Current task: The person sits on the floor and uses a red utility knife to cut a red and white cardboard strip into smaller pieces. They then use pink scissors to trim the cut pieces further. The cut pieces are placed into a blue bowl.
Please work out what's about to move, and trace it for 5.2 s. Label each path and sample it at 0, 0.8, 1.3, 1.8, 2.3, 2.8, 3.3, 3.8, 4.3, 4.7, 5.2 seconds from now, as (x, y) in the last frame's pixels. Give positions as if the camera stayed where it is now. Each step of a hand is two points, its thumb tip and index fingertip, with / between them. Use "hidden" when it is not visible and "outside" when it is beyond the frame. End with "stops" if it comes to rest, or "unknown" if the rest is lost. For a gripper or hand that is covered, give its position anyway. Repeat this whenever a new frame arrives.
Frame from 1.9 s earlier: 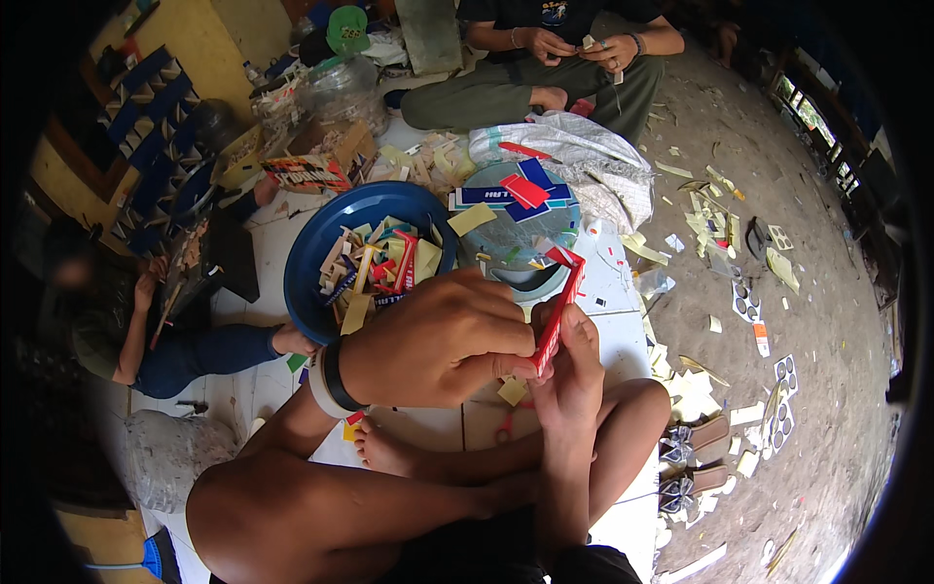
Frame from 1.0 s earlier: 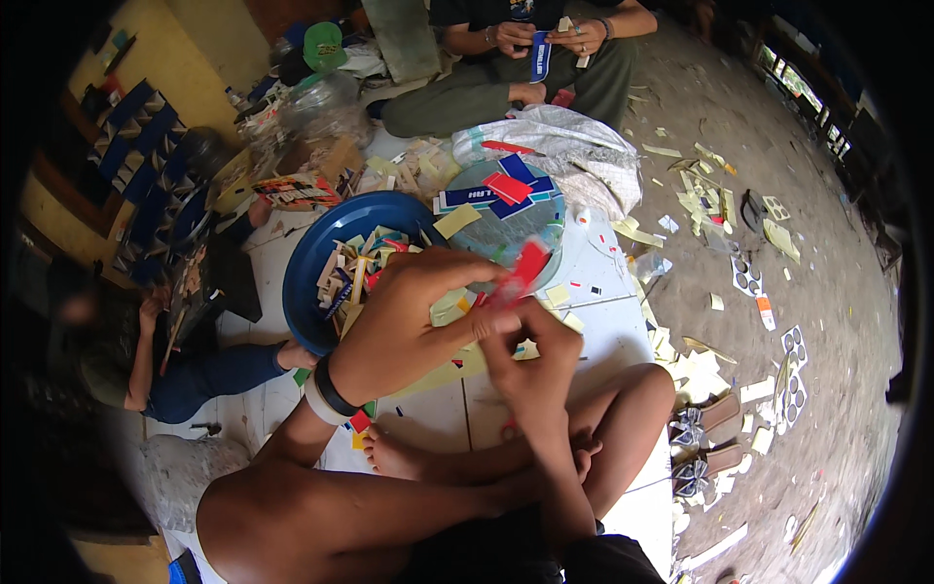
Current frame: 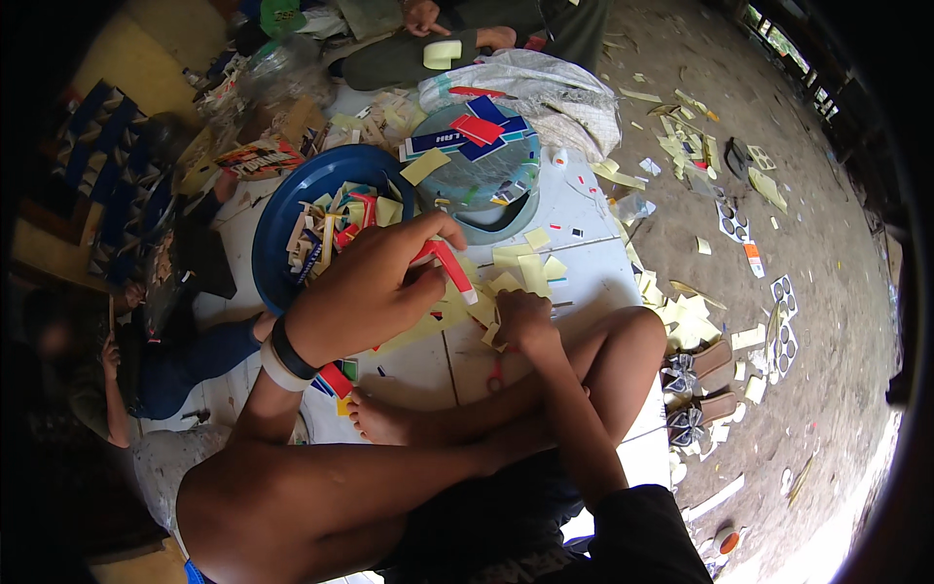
folded red and white cardboard strip: (450, 264) (448, 259) (441, 267) (441, 273) (449, 281) (447, 281) (472, 289) (471, 289) (466, 289) (450, 287) (442, 290)
left hand: (433, 277)/(460, 247) (434, 287)/(466, 242) (443, 297)/(467, 251) (439, 306)/(466, 258) (440, 315)/(470, 269) (445, 316)/(469, 271) (477, 327)/(485, 288) (472, 329)/(491, 286) (471, 325)/(489, 286) (456, 328)/(478, 282) (452, 331)/(472, 287)
right hand: (498, 336)/(506, 317) (518, 288)/(506, 280) (528, 283)/(531, 270) (520, 277)/(512, 244) (514, 308)/(513, 285) (510, 296)/(507, 281) (448, 348)/(446, 329) (453, 325)/(455, 321) (499, 277)/(497, 251) (561, 263)/(562, 246) (560, 258)/(549, 254)

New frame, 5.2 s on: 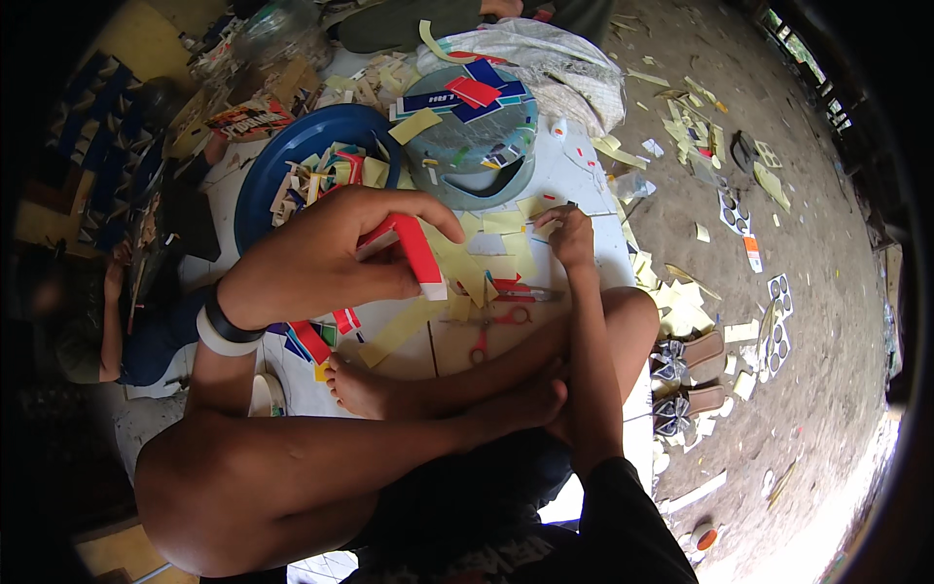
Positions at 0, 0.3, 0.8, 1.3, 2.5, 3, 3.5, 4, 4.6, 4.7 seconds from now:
folded red and white cardboard strip: (416, 248) (416, 249) (411, 249) (391, 232) (287, 114) (294, 93) (292, 113) (309, 117) (336, 126) (327, 128)
dark blue card piece: (470, 111) (470, 111) (470, 111) (470, 111) (470, 111) (470, 111) (418, 121) (450, 110) stops
long pale yellow paper strip: (397, 331) (397, 331) (397, 331) (397, 331) (397, 331) (397, 331) (397, 331) (397, 331) (358, 325) (346, 318)
left hand: (424, 293)/(450, 247) (420, 294)/(449, 246) (407, 289)/(448, 241) (393, 276)/(440, 224) (344, 114)/(357, 90) (348, 95)/(361, 70) (332, 127)/(343, 100) (348, 134)/(362, 112) (373, 149)/(389, 121) (367, 152)/(382, 125)
right hand: (553, 231)/(541, 225) (526, 250)/(518, 228) (542, 240)/(531, 235) (481, 249)/(470, 228) (420, 221)/(422, 212) (437, 209)/(444, 193) (439, 116)/(434, 118) (476, 105)/(474, 104) (420, 292)/(411, 265) (420, 293)/(415, 275)

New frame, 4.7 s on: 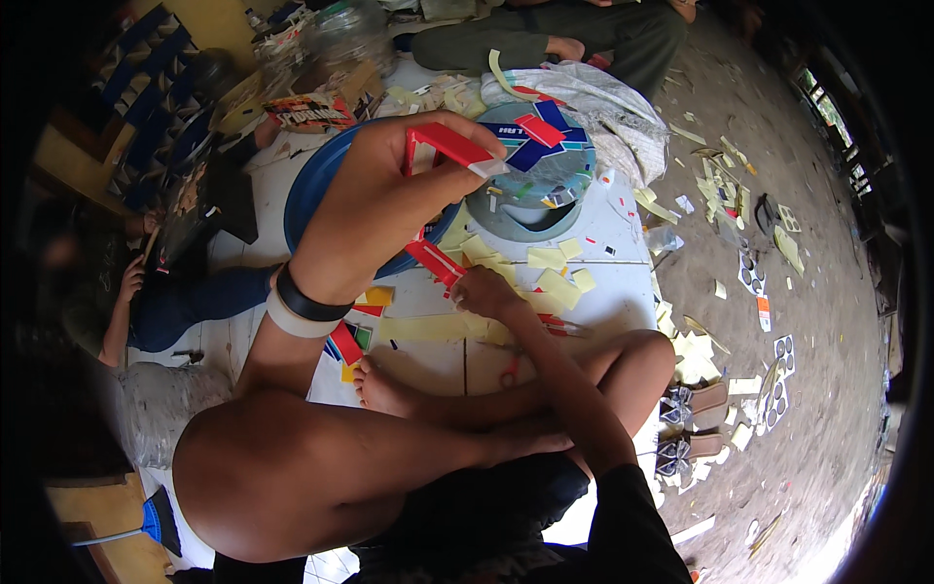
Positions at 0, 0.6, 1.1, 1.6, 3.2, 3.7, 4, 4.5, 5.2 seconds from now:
folded red and white cardboard strip: (452, 146) (476, 166) (471, 171) (475, 178) (512, 219) (504, 211) (488, 215) (472, 213) (476, 210)
small red card piece: (544, 314) (544, 314) (544, 314) (539, 308) (550, 287) (574, 315) (585, 304) (640, 311) (640, 311)
left hand: (486, 178)/(502, 157) (520, 191)/(523, 180) (492, 207)/(515, 189) (491, 211)/(516, 197) (507, 258)/(534, 246) (504, 252)/(528, 238) (501, 247)/(517, 237) (496, 249)/(516, 216) (502, 253)/(519, 196)
right hand: (457, 312)/(454, 294) (492, 277)/(504, 241) (490, 267)/(484, 254) (546, 308)/(543, 291) (559, 295)/(553, 284) (579, 317)/(577, 310) (579, 309)/(578, 303) (595, 300)/(602, 292) (580, 260)/(589, 247)

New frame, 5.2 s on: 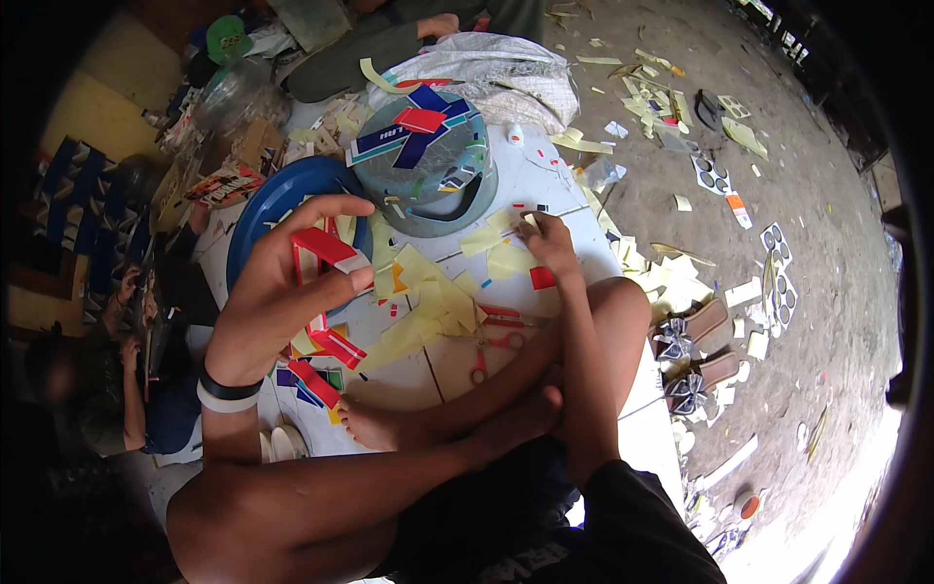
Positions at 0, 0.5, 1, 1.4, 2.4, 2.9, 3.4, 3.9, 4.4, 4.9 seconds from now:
folded red and white cardboard strip: (325, 247) (336, 254) (325, 249) (336, 227) (318, 239) (319, 245) (319, 251) stops
small red sticker piece with yellow backing: hidden hidden (493, 195) (411, 239) (396, 230) (412, 245) (420, 243) (413, 238) stops
left hand: (364, 277)/(368, 211) (373, 283)/(378, 220) (376, 259)/(381, 245) (389, 214)/(393, 214) (365, 227)/(368, 217) (387, 256)/(379, 237) (381, 245)/(389, 241) (377, 242)/(382, 240) stops
right hand: (518, 228)/(523, 211) (501, 224)/(505, 216) (500, 199)/(495, 198) (408, 249)/(405, 213) (385, 235)/(387, 229) (396, 254)/(398, 236) (404, 249)/(410, 231) (397, 247)/(401, 229) (401, 242)/(405, 225) (398, 250)/(400, 231)

